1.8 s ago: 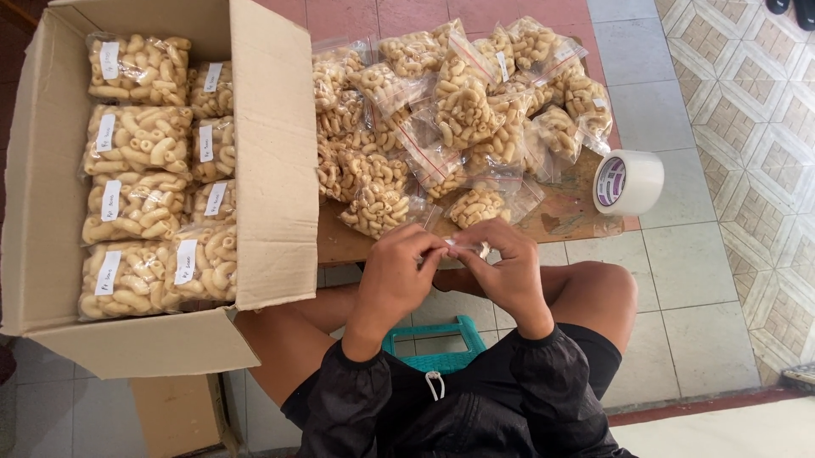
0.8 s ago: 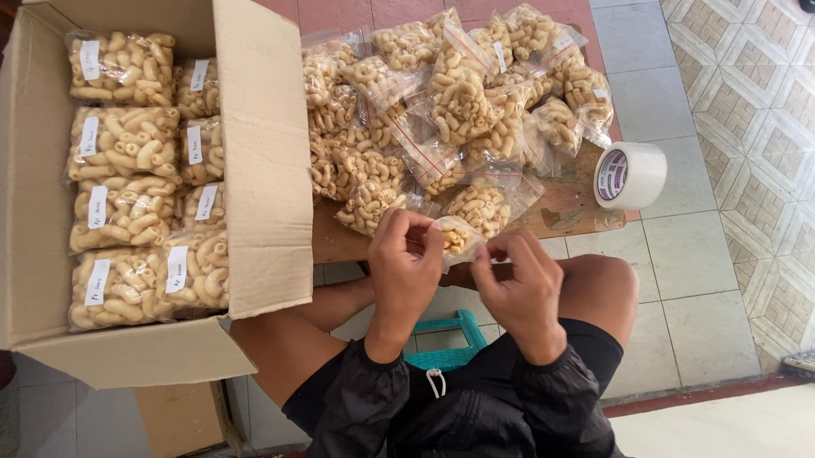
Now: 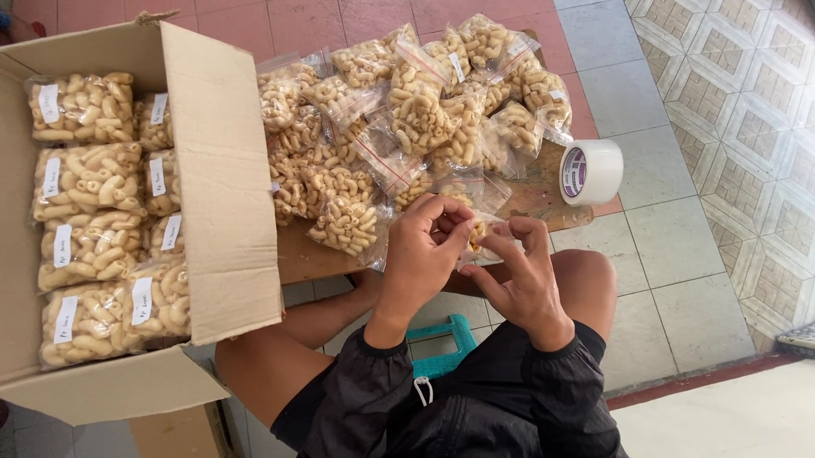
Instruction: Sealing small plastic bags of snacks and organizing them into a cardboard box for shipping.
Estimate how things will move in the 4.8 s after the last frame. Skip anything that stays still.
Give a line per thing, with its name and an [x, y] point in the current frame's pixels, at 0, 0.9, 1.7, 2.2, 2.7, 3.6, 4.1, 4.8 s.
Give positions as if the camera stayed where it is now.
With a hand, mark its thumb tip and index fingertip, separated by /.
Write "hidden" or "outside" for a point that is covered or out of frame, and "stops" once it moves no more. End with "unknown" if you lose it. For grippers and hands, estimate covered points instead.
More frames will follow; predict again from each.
clear zip bag of macaroni snacks: [476, 237] [511, 165] [517, 159] stops
clear zip bag of macaroni snacks with white label: [400, 176] [396, 173] [413, 179] [388, 184] [397, 216] [406, 194] [401, 212] [410, 224]
left hand: [470, 220]/[471, 218] [399, 167]/[379, 171] [399, 126]/[399, 103] [353, 166]/[378, 164] [382, 184]/[402, 187] [397, 201]/[373, 168] [394, 190]/[395, 197] [409, 203]/[408, 212]
right hand: [463, 264]/[481, 240] [515, 180]/[533, 145] [408, 200]/[419, 170] [422, 198]/[453, 157] [421, 174]/[419, 157] [417, 181]/[424, 159] [400, 208]/[395, 181] [409, 213]/[411, 211]

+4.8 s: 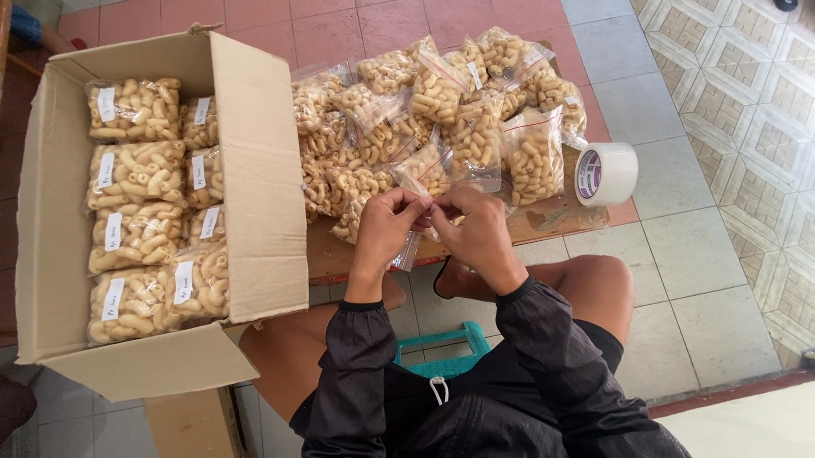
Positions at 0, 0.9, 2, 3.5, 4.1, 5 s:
clear zip bag of macaroni snacks: [534, 158] [534, 158] [545, 133] [543, 148] [537, 149] [526, 145]
clear zip bag of macaroni snacks with white label: [430, 219] [456, 186] [469, 178] stops
left hand: [430, 198]/[429, 207] [479, 213]/[439, 158] [486, 197]/[450, 153] [493, 197]/[463, 156] stops
right hand: [431, 207]/[432, 205] [481, 168]/[478, 169] [553, 160]/[570, 100] [555, 143]/[527, 123] [547, 144]/[521, 130] [548, 175]/[533, 126]

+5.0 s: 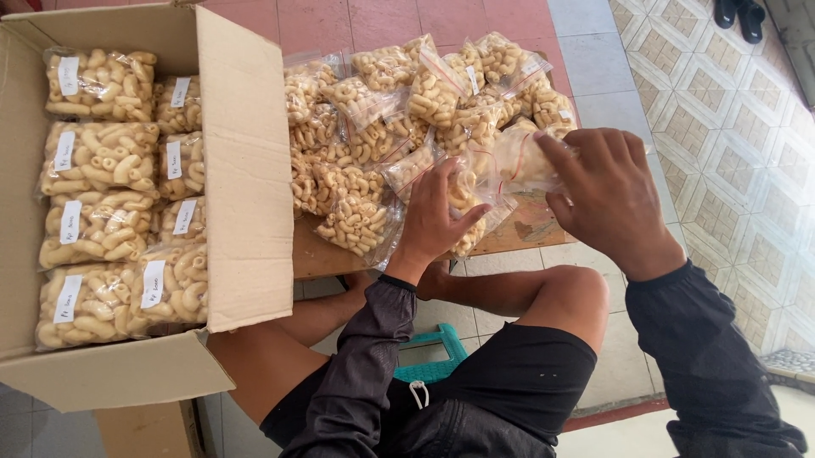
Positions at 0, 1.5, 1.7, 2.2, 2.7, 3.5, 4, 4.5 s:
clear zip bag of macaroni snacks: [535, 158] [542, 203] [532, 226] [511, 232] [490, 254] [441, 290] [444, 282] [459, 269]
clear zip bag of macaroni snacks with white label: [462, 184] [435, 179] stops
left hand: [489, 208]/[459, 162] [519, 197]/[494, 154] [520, 200]/[525, 197] [495, 200]/[500, 207] [465, 239]/[470, 242] [438, 281]/[436, 281] [438, 272]/[433, 275] [426, 268]/[424, 270]
right hand: [550, 188]/[543, 138] [581, 176]/[586, 179] [571, 199]/[578, 198] [552, 216]/[570, 197] [532, 241]/[550, 224] [446, 281]/[456, 275] [453, 275]/[467, 281] [499, 253]/[520, 271]

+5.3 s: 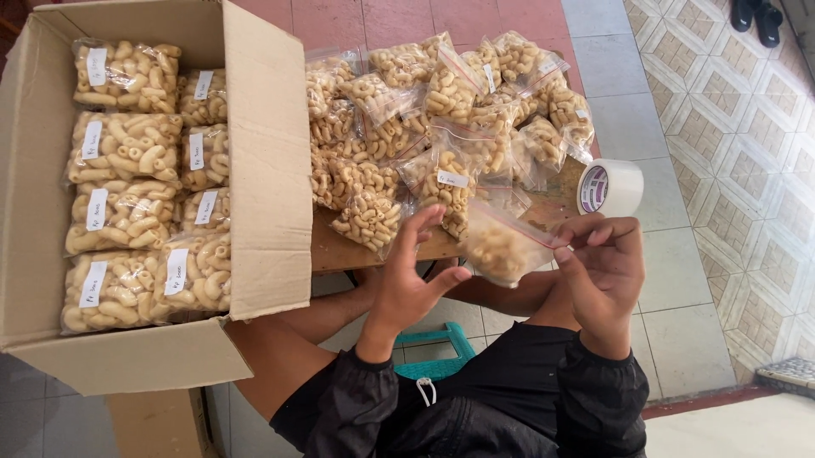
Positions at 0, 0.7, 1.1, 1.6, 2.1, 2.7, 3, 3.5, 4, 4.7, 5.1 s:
clear zip bag of macaroni snacks: [502, 247] [484, 265] [483, 270] [482, 272] [486, 272] [484, 272] [483, 272] [483, 272] [478, 275] [476, 272] [474, 268]
left hand: [471, 274]/[437, 207] [455, 246]/[469, 237] [456, 251]/[469, 241] [449, 253]/[462, 243] [455, 254]/[466, 244] [454, 252]/[467, 242] [455, 252]/[466, 243] [450, 252]/[463, 243] [458, 257]/[468, 249] [458, 254]/[470, 248] [450, 239]/[458, 231]
right hand: [558, 243]/[595, 246] [512, 259]/[550, 230] [513, 257]/[551, 259] [479, 284]/[502, 250] [478, 277]/[495, 253] [475, 273]/[492, 254] [475, 271]/[491, 254] [468, 287]/[490, 244] [464, 269]/[479, 263] [471, 265]/[480, 265] [481, 285]/[474, 256]

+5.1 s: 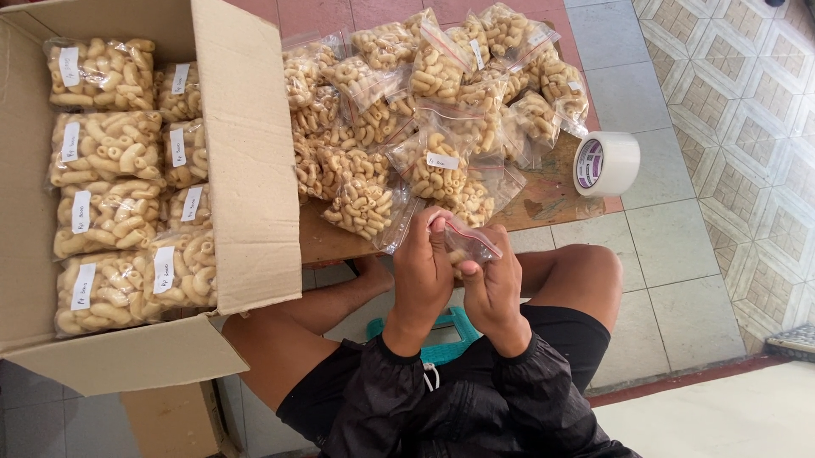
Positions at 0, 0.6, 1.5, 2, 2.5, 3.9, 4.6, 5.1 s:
clear zip bag of macaroni snacks: [465, 249] [463, 251] [465, 261] [460, 254] [460, 256] [449, 260] [462, 256] [450, 261]
left hand: [439, 222]/[447, 213] [445, 229]/[457, 223] [442, 229]/[454, 223] [443, 228]/[456, 226] [433, 222]/[446, 219] [421, 226]/[438, 238] [457, 254]/[448, 234] [414, 231]/[428, 246]
right hand: [471, 267]/[465, 237] [459, 249]/[464, 249] [479, 248]/[466, 255] [454, 254]/[464, 261] [473, 244]/[467, 250] [491, 236]/[491, 236] [502, 227]/[503, 232] [468, 248]/[470, 236]

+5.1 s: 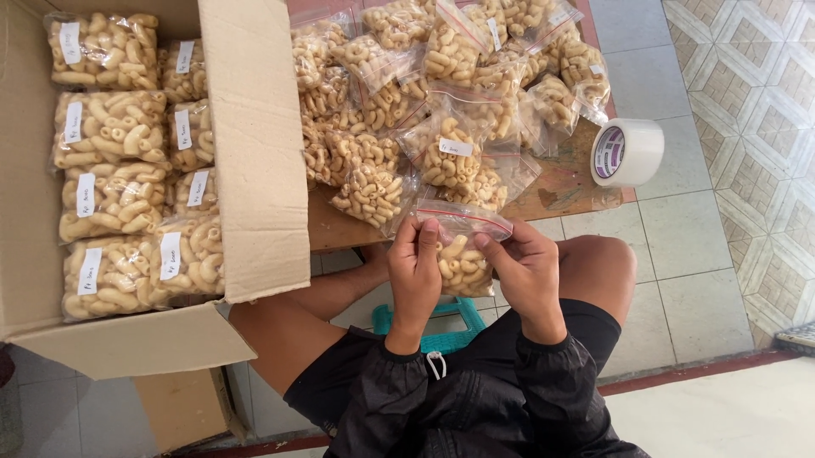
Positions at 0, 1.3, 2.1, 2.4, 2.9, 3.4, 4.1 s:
clear zip bag of macaroni snacks: [462, 253] [455, 268] [438, 274] [445, 256] [395, 238] [148, 247] [167, 194]
left hand: [426, 222]/[439, 237] [440, 236]/[436, 223] [426, 253]/[428, 246] [401, 234]/[419, 220] [395, 270]/[342, 207] [176, 303]/[94, 238] [181, 238]/[156, 205]
right hand: [481, 240]/[484, 227] [449, 253]/[460, 238] [451, 320]/[441, 266] [442, 285]/[450, 224] [420, 252]/[456, 153] [210, 245]/[171, 206] [180, 184]/[122, 150]

